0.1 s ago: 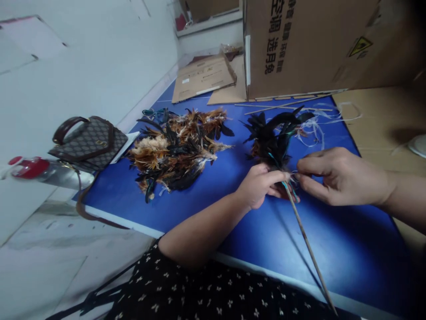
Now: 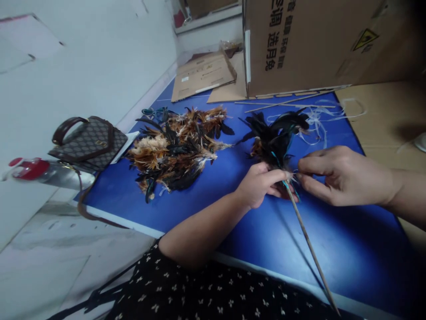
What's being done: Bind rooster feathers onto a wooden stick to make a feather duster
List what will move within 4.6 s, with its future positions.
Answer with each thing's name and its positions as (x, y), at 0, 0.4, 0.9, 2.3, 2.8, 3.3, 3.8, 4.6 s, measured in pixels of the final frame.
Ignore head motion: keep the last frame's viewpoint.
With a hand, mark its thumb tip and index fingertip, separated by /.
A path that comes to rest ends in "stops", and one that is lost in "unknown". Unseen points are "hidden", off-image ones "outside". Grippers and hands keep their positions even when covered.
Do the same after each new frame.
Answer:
wooden stick with black feathers: (285, 181) (279, 187) (275, 189) (251, 156) (253, 158) (265, 162) stops
white binding string: (296, 172) (291, 168) (288, 167) (283, 189) (290, 189) (300, 192) (300, 193) (311, 191)
left hand: (297, 176)/(291, 177) (295, 175)/(284, 182) (286, 177)/(281, 183) (244, 134)/(253, 137) (252, 134)/(258, 143) (263, 146)/(270, 149) (272, 158)/(275, 163) (281, 158)/(275, 163)
right hand: (301, 176)/(309, 187) (290, 182)/(299, 190) (284, 189)/(296, 193) (249, 152)/(250, 148) (259, 145)/(262, 145) (267, 147)/(269, 149) (270, 141)/(273, 142) (274, 136)/(283, 142)

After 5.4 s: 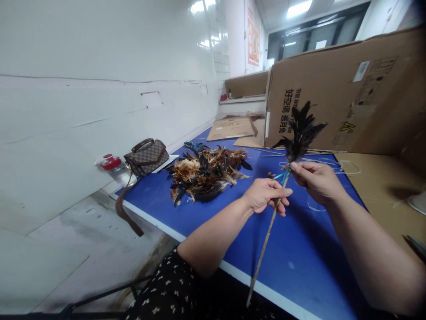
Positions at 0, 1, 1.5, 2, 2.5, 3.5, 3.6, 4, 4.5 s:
wooden stick with black feathers: (284, 184) (281, 180) (284, 183) (286, 183) (285, 183) (285, 187) (286, 190) (286, 192) (317, 175)
white binding string: (311, 204) (304, 196) (304, 195) (301, 197) (299, 195) (290, 196) (292, 202) (288, 208) (300, 194)
left hand: (295, 191)/(282, 194) (290, 184)/(279, 188) (291, 190)/(280, 192) (288, 187)/(291, 193) (292, 189)/(283, 193) (274, 177)/(275, 188) (270, 178)/(270, 188) (243, 171)/(241, 174) (276, 197)/(280, 190)
right hand: (290, 165)/(293, 175) (290, 166)/(288, 172) (290, 166)/(286, 170) (293, 166)/(289, 170) (288, 168)/(283, 172) (285, 173)/(286, 180) (283, 177)/(285, 184) (285, 179)/(285, 183) (318, 159)/(317, 165)

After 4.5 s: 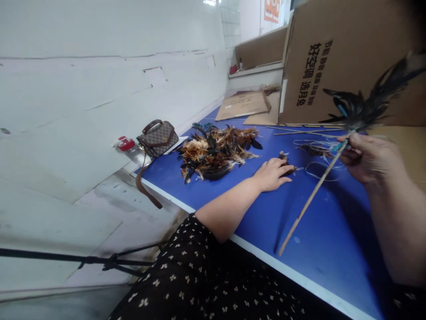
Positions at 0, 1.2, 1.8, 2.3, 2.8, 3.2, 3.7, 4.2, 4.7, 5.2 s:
wooden stick with black feathers: (341, 151) (305, 167) (292, 173) (289, 173) (289, 174) (289, 175) (288, 176) (288, 176) (287, 176) (273, 164)
orange-brown feather tuft: (285, 159) (280, 139) (286, 147) (283, 146) (284, 146) (282, 148) (282, 148) (283, 149) (283, 150) (266, 140)
white binding string: (316, 173) (314, 186) hidden hidden hidden hidden hidden hidden hidden (289, 165)
left hand: (289, 176)/(294, 169) (281, 152)/(278, 158) (296, 158)/(287, 166) (294, 155)/(285, 166) (295, 155)/(287, 167) (292, 160)/(292, 166) (295, 159)/(286, 165) (294, 165)/(292, 170) (293, 169)/(293, 173) (277, 155)/(278, 158)
right hand: (345, 132)/(342, 139) (309, 148)/(307, 156) (291, 160)/(296, 167) unknown

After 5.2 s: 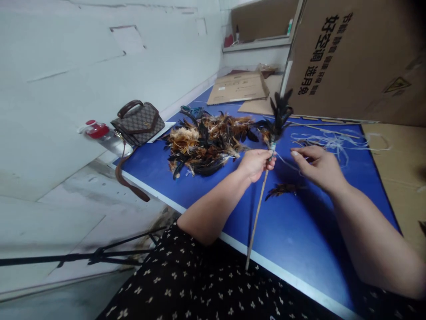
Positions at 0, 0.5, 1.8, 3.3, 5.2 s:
wooden stick with black feathers: (270, 162) (258, 152) (279, 167) (276, 162) (280, 172)
orange-brown feather tuft: (266, 136) (254, 128) (283, 143) (277, 138) hidden
dark brown feather tuft: (283, 189) hidden (301, 154) (299, 142) hidden
left hand: (275, 152)/(276, 155) (265, 145)/(265, 147) (286, 159)/(287, 164) (285, 155)/(279, 163) (284, 171)/(282, 179)

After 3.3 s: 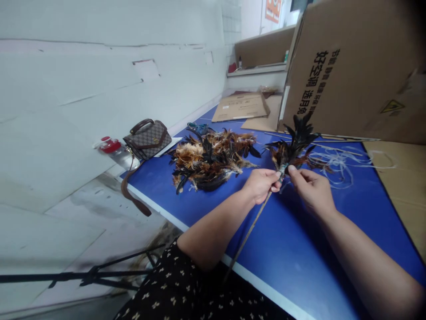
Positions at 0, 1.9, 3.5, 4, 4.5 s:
wooden stick with black feathers: (278, 180) (283, 189) hidden hidden (274, 180)
brown feather tuft with pale base: hidden hidden (238, 165) (234, 165) (278, 157)
left hand: (286, 173)/(281, 180) (286, 188)/(285, 197) unknown
right hand: (290, 167)/(295, 184) (281, 173)/(298, 190) (270, 166)/(279, 171) (237, 167)/(240, 168) (273, 166)/(281, 172)

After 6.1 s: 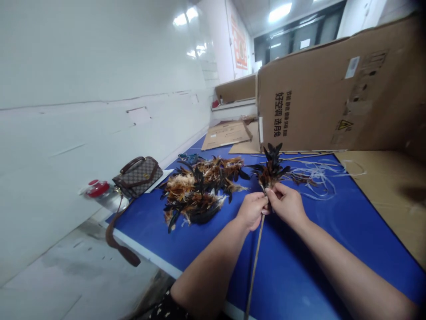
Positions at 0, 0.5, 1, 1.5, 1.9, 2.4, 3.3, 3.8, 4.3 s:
wooden stick with black feathers: (265, 201) (264, 201) (260, 201) (262, 202) (262, 202) (257, 198) (258, 201) (254, 200) (259, 201)
left hand: (278, 196)/(268, 203) (275, 193)/(267, 200) (266, 193)/(269, 192) (270, 194)/(267, 200) (270, 193)/(266, 200) (265, 191)/(259, 194) (264, 195)/(260, 195) (260, 195)/(256, 196) (267, 194)/(263, 200)
right hand: (267, 189)/(274, 199) (266, 186)/(272, 198) (274, 180)/(273, 189) (272, 181)/(274, 199) (272, 192)/(284, 196) (274, 188)/(279, 187) (270, 190)/(272, 194) (262, 195)/(265, 199) (264, 190)/(267, 196)

